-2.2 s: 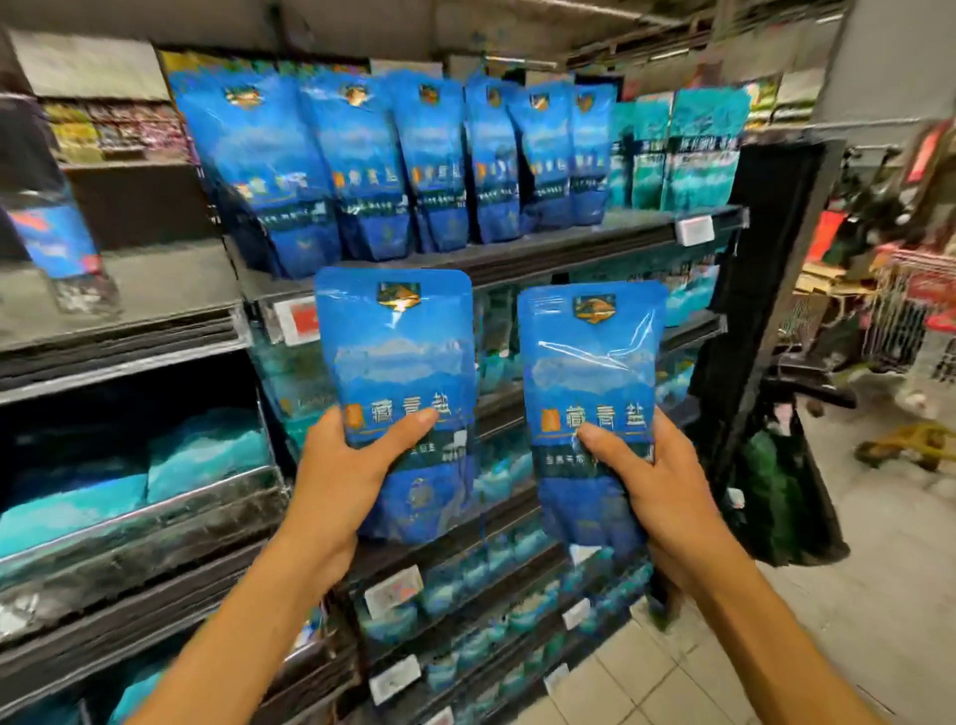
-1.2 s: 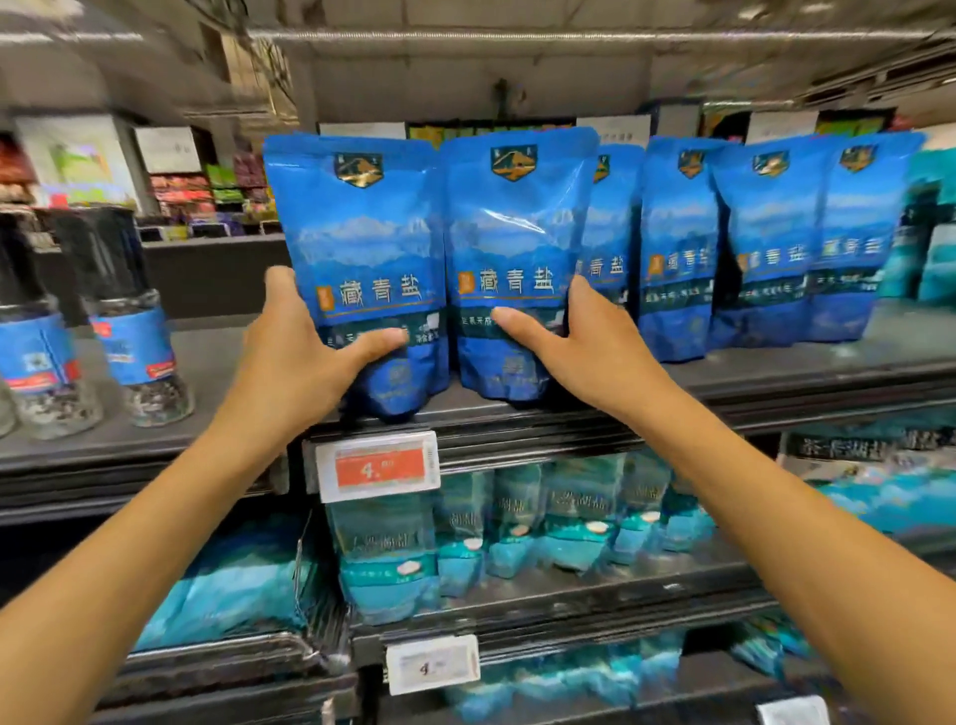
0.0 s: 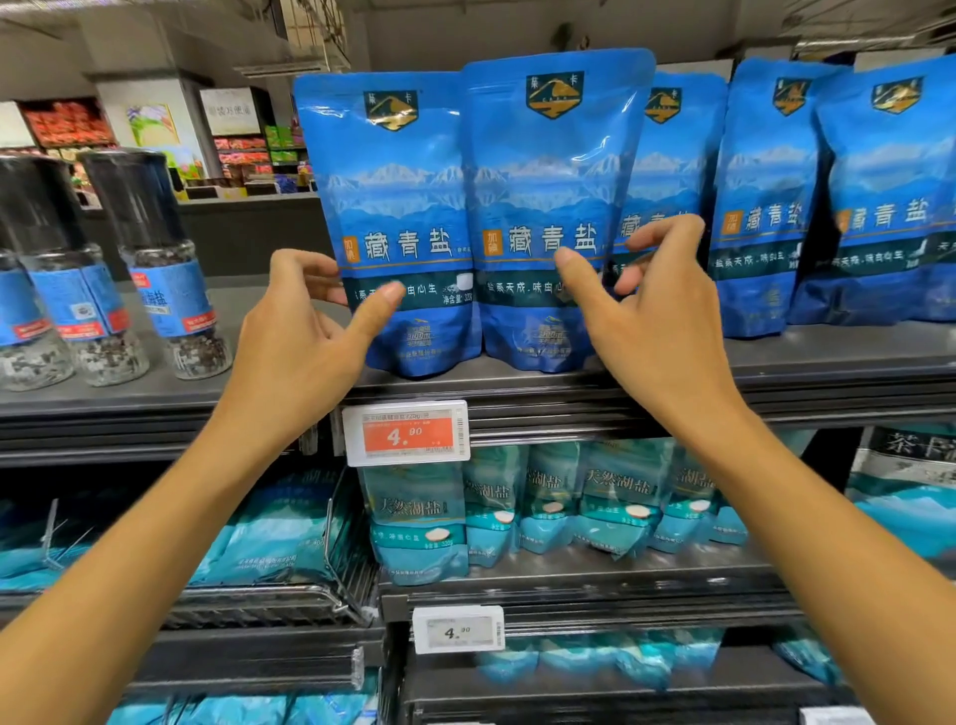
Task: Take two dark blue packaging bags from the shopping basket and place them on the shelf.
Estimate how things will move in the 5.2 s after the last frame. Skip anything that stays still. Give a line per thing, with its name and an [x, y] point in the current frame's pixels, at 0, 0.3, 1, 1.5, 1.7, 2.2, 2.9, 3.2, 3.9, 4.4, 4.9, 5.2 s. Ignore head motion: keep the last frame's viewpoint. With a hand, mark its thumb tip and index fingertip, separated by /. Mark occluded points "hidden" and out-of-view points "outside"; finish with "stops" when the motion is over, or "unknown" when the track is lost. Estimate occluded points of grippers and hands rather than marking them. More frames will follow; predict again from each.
left hand: [394, 284]/[339, 269] [297, 305]/[290, 318] outside unknown
right hand: [564, 251]/[632, 248] [551, 316]/[565, 323] outside outside outside outside outside outside outside outside outside outside

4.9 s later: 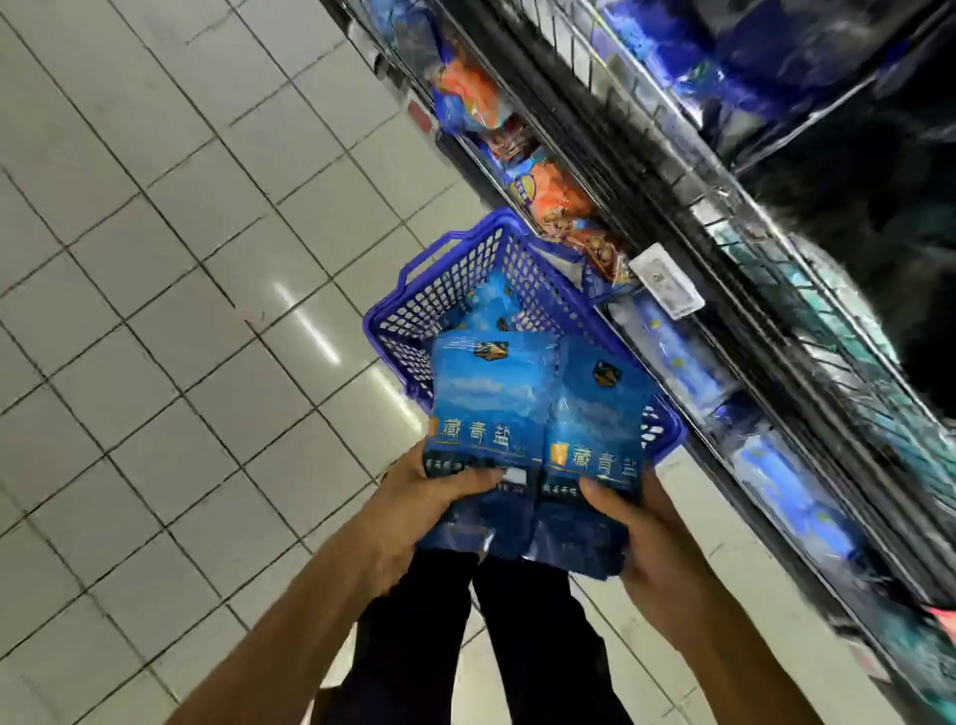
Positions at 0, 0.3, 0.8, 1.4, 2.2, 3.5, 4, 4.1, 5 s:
dark blue salt bag: [485, 438] [449, 711] hidden hidden hidden hidden hidden hidden hidden
dark blue salt bag: [593, 456] outside hidden hidden hidden hidden hidden hidden hidden
left hand: [496, 485]/[493, 450] outside/[442, 593] unknown
right hand: [581, 491]/[586, 437] outside/[726, 598] unknown

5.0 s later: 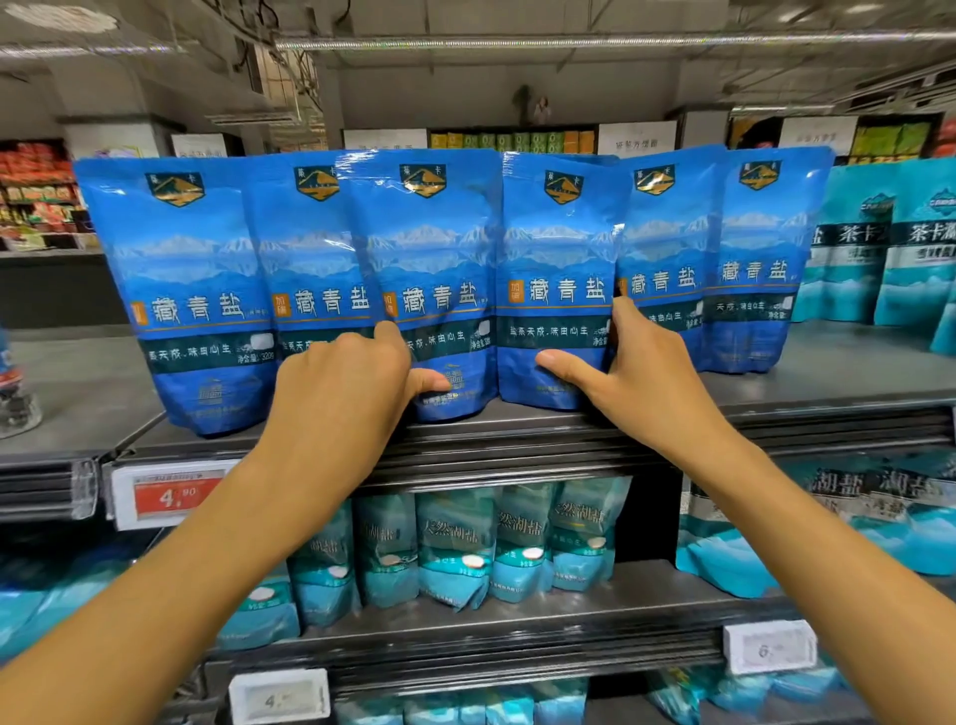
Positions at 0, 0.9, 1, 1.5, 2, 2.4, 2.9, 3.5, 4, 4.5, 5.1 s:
left hand: [456, 371]/[380, 358] [334, 472]/[329, 517] [291, 564]/[301, 604] outside unknown
right hand: [540, 354]/[591, 338] [533, 428]/[540, 440] [479, 526]/[480, 537] outside outside unknown

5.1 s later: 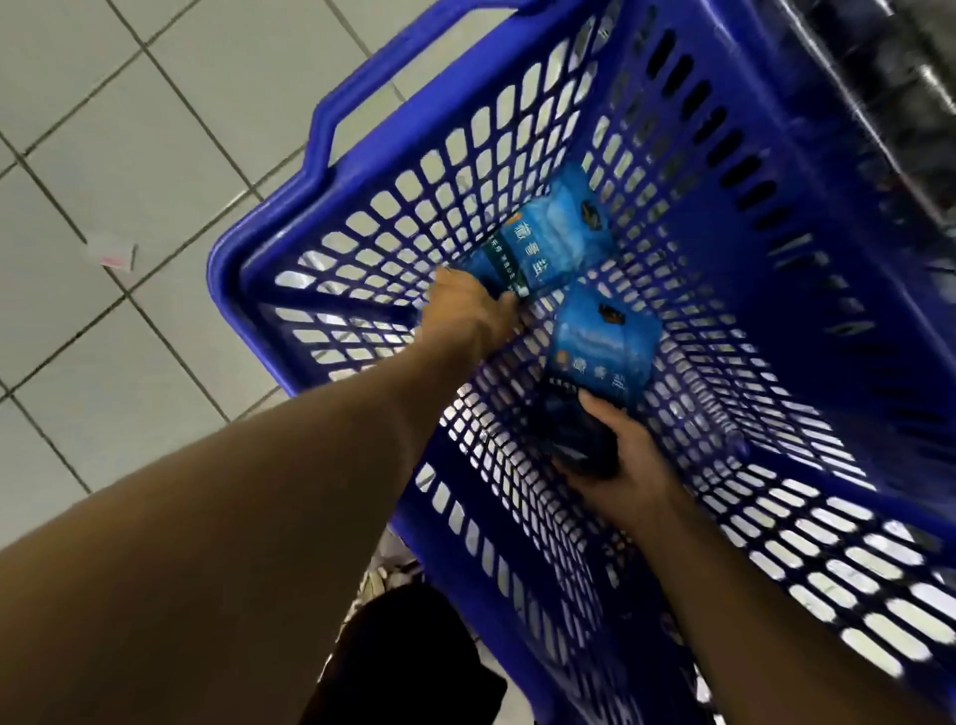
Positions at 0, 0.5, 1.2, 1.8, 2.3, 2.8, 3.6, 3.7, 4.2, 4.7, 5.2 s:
dark blue salt bag: [530, 247] [545, 245] [575, 262] [622, 371] hidden hidden hidden hidden hidden hidden hidden
dark blue salt bag: [593, 374] [615, 398] [637, 409] [809, 588] hidden hidden hidden hidden hidden hidden hidden
left hand: [510, 297]/[467, 297] [533, 280]/[502, 293] [565, 292]/[550, 306] [609, 483]/[611, 422] unknown
right hand: [571, 396]/[551, 391] [597, 425]/[580, 409] [628, 419]/[605, 406] [802, 686]/[713, 555] unknown

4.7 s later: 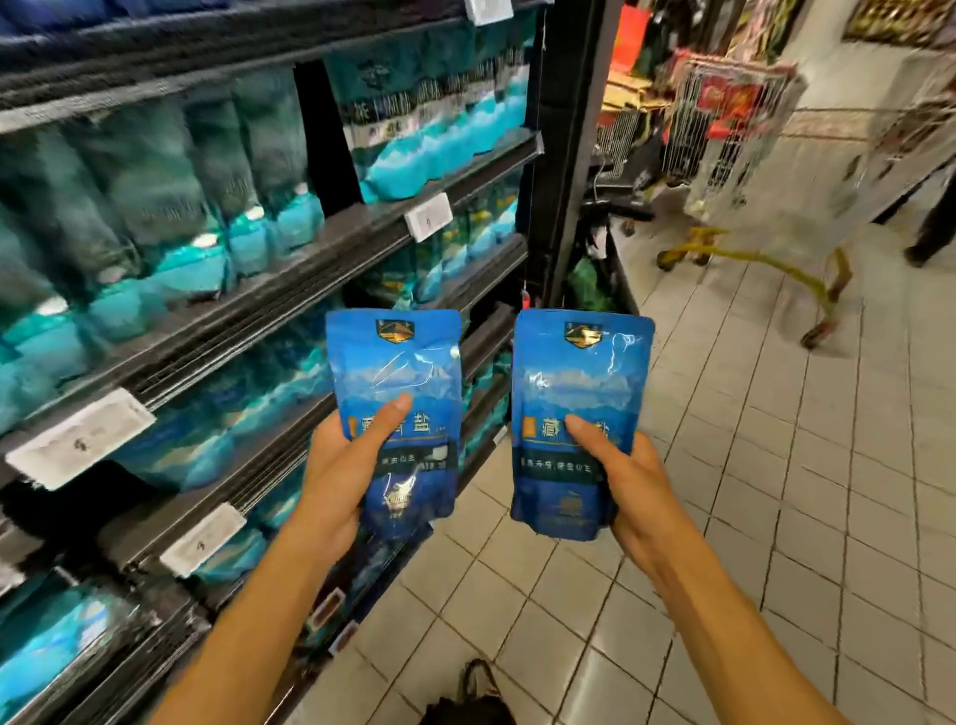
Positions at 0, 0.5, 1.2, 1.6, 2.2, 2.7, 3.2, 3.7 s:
dark blue salt bag: [397, 422] [385, 135] outside outside outside outside outside outside
dark blue salt bag: [575, 423] [505, 119] outside outside outside outside outside outside
left hand: [406, 401]/[405, 391] [389, 116]/[380, 112] outside outside outside outside outside outside
right hand: [569, 421]/[566, 410] [496, 126]/[490, 121] outside outside outside outside outside outside

